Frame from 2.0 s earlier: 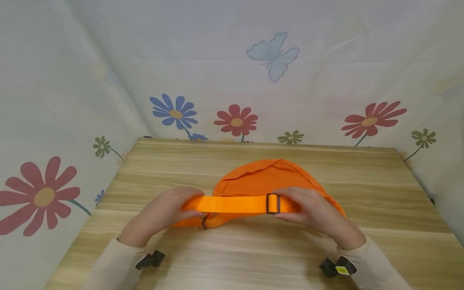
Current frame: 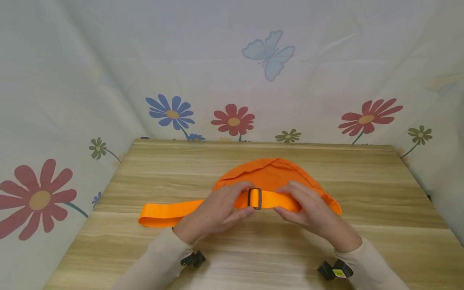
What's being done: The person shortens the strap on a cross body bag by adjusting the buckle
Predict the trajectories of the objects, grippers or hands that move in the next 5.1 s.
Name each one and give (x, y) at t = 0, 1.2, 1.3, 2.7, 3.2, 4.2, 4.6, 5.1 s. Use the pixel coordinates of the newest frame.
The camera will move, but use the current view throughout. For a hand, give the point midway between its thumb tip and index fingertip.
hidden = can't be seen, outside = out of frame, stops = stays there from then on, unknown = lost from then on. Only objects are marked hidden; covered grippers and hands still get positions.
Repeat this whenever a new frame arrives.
orange cross body bag with adjustable strap: (270, 185) (269, 185) (269, 185) (263, 184) (260, 185) (256, 185) stops
left hand: (250, 196) (246, 196) (246, 196) (247, 197) (247, 195) (246, 197) (250, 199) (251, 206)
right hand: (269, 201) (268, 202) (268, 202) (271, 201) (267, 202) (266, 199) (261, 200) (257, 205)

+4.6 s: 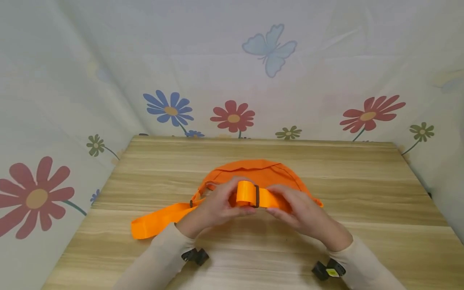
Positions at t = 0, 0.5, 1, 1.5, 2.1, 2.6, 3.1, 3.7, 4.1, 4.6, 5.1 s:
left hand: (250, 198) (251, 205) (251, 205) (245, 202) (219, 203) (212, 206) (259, 203) (255, 202) (257, 200) (260, 199) (256, 196)
right hand: (261, 199) (257, 204) (258, 201) (264, 201) (269, 199) (266, 203) (266, 203) (274, 204) (271, 203) (268, 201) (274, 200)

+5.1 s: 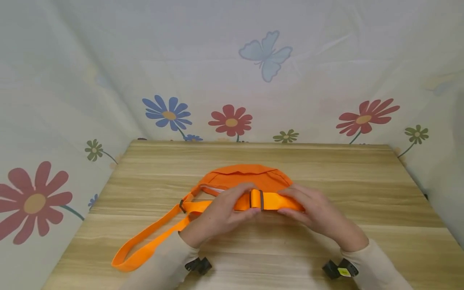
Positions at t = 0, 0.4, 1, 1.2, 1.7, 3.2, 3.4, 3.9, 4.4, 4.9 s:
left hand: (254, 199) (259, 201) (260, 198) (259, 199) (262, 201) (254, 206) (249, 207) (225, 203) (258, 204) (260, 203)
right hand: (272, 202) (267, 204) (274, 202) (272, 201) (269, 204) (266, 208) (267, 207) (273, 206) (269, 205) (263, 206)

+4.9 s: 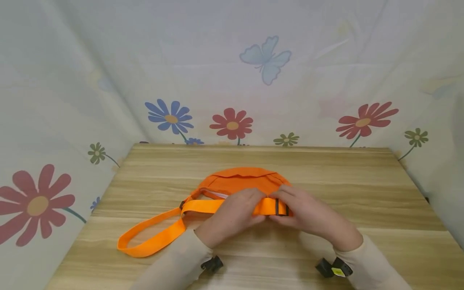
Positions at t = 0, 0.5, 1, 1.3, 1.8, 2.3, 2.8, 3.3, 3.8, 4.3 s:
orange cross body bag with adjustable strap: (244, 185) (246, 185) (248, 185) (252, 184) (255, 184) stops
left hand: (261, 205) (241, 201) (217, 199) (211, 199) (202, 198) (198, 196) (202, 197) (199, 193) (203, 197) (196, 199)
right hand: (264, 208) (274, 206) (284, 205) (290, 204) (298, 202) (306, 199) (311, 199) (313, 199) (314, 197) (324, 198)

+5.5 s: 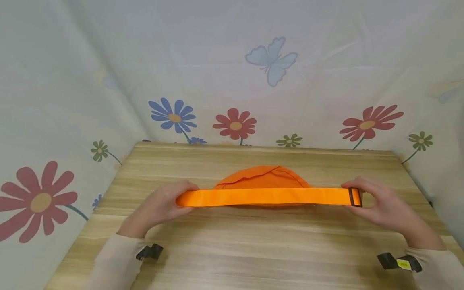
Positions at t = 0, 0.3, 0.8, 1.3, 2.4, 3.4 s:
orange cross body bag with adjustable strap: (265, 186) (267, 185) (266, 196) (270, 190) (265, 188) (266, 188)
left hand: (193, 198) (190, 198) (189, 193) (189, 199) (184, 200) (185, 207)
right hand: (335, 199) (339, 200) (341, 194) (343, 199) (339, 203) (330, 211)

